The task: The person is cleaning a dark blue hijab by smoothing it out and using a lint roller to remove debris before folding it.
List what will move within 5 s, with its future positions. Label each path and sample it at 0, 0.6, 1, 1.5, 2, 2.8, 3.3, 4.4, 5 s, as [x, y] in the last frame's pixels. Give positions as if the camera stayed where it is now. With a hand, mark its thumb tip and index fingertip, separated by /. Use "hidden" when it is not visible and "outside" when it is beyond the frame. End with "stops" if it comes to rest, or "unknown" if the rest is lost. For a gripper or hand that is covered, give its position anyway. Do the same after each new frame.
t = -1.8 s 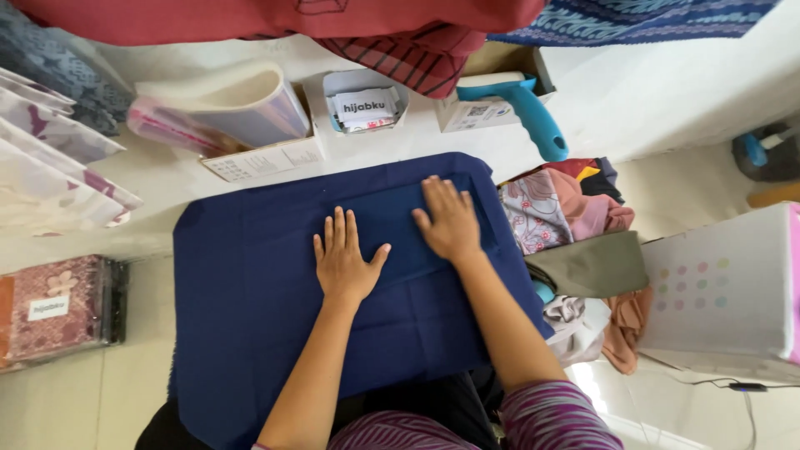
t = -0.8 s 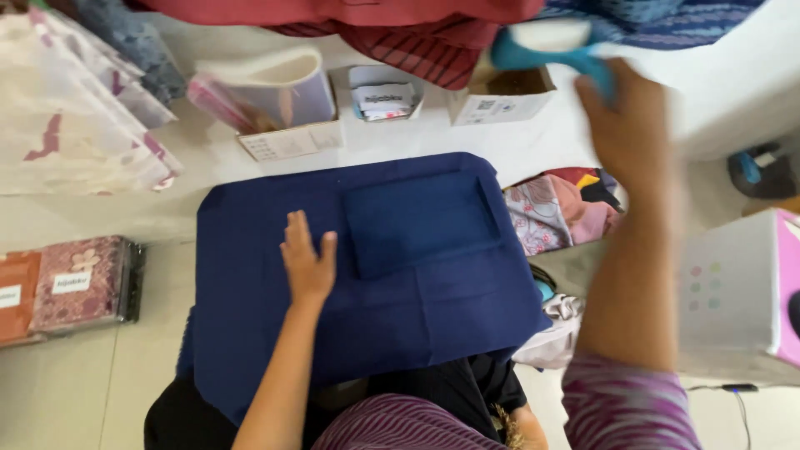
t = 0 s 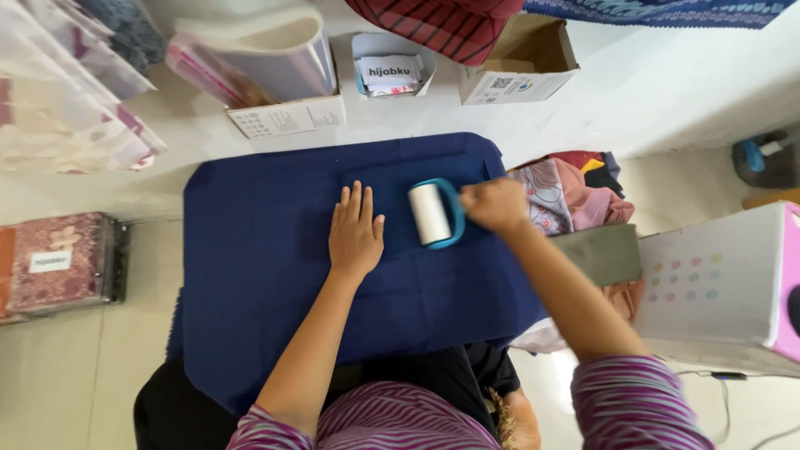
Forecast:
dark blue folded hijab: [412, 210] [416, 209] [419, 209] [423, 211] [424, 204] [433, 207] [433, 207] [437, 205] [385, 188]
blue-handled lint roller: [455, 209] [462, 181] [464, 171] [415, 207] [527, 188] [559, 174] [547, 67] stops
left hand: [381, 216]/[368, 188] [381, 218]/[369, 189] [378, 219]/[366, 190] [375, 214]/[367, 187] [375, 217]/[367, 188] [379, 218]/[370, 189] [379, 217]/[370, 188] [385, 161]/[393, 148] [327, 186]/[327, 148]
right hand: [464, 190]/[479, 204] [470, 167]/[493, 170] [476, 156]/[490, 161] [418, 182]/[436, 192] [547, 163]/[562, 184] [578, 163]/[575, 194] [553, 64]/[567, 80] [384, 263]/[414, 217] [441, 203]/[424, 178]

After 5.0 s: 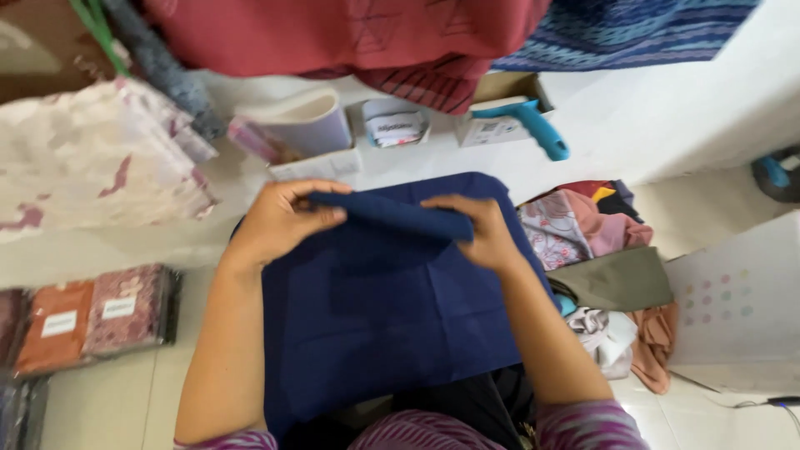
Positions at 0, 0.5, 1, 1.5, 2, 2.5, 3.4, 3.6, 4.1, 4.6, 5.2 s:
dark blue folded hijab: [394, 216] [340, 225] [362, 298] [359, 289] [353, 257] [348, 257] [351, 254] [352, 255] [354, 254] [349, 260] [349, 260]
left hand: [346, 219]/[345, 188] [308, 289]/[311, 269] [334, 373]/[350, 338] [334, 344]/[347, 315] [321, 263]/[313, 273] [315, 263]/[303, 263] [349, 254]/[339, 228] [349, 259]/[338, 234] [360, 260]/[331, 233] [297, 364]/[266, 335] [333, 312]/[316, 285]
right hand: [443, 227]/[426, 206] [410, 240]/[377, 235] [418, 311]/[391, 310] [417, 290]/[379, 293] [385, 234]/[393, 243] [383, 231]/[390, 233] [352, 246]/[345, 222] [349, 252]/[352, 227] [364, 245]/[368, 217] [496, 288]/[515, 261] [428, 267]/[431, 254]

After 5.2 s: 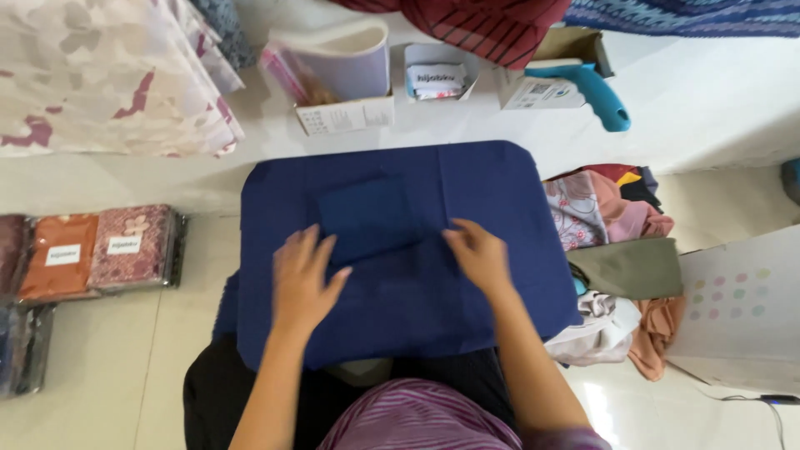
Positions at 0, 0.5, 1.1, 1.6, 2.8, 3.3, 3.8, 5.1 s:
blue-handled lint roller: [580, 80] [580, 80] [579, 70] [464, 198] [414, 185] [379, 223] [408, 215] [497, 199]
left hand: [349, 269]/[333, 240] [381, 254]/[369, 220] [367, 227]/[351, 198] [333, 220]/[326, 196] [331, 218]/[326, 196] [331, 217]/[326, 194] [332, 218]/[326, 195] [354, 262]/[349, 241]
right hand: [448, 234]/[452, 220] [396, 208]/[411, 204] [574, 70]/[599, 67] [481, 198]/[476, 179] [413, 163]/[425, 176] [374, 202]/[389, 215] [410, 195]/[417, 207] [490, 199]/[506, 187]

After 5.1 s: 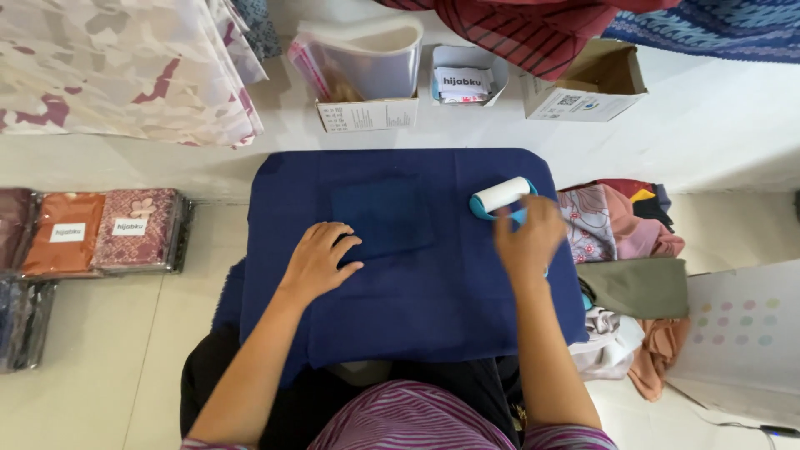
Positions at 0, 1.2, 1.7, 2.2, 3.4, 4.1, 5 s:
dark blue folded hijab: [381, 217] [399, 247] [393, 248] [396, 249] [394, 252] [390, 244] [390, 251]
blue-handled lint roller: [510, 211] [518, 217] [518, 217] [518, 217] [424, 225] [423, 223] [413, 251]
left hand: [360, 264]/[357, 242] [358, 216]/[343, 207] [362, 236]/[364, 224] [396, 251]/[394, 224] [322, 237]/[323, 221] [358, 239]/[357, 215] [357, 239]/[357, 215]
right hand: [503, 211]/[521, 200] [434, 222]/[443, 213] [433, 230]/[431, 221] [403, 248]/[403, 217] [414, 204]/[430, 213] [421, 205]/[435, 217] [412, 233]/[423, 245]

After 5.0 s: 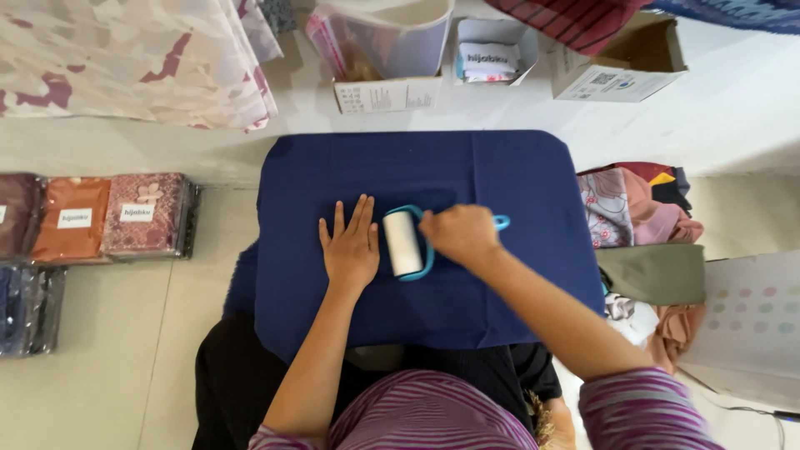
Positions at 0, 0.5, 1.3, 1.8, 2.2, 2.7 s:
blue-handled lint roller: [429, 238] [437, 235] [434, 238] [463, 216] [444, 212] [438, 235]
right hand: [428, 218]/[439, 230] [436, 213]/[450, 227] [434, 219]/[448, 233] [472, 190]/[485, 206] [445, 189]/[460, 202] [446, 214]/[458, 226]

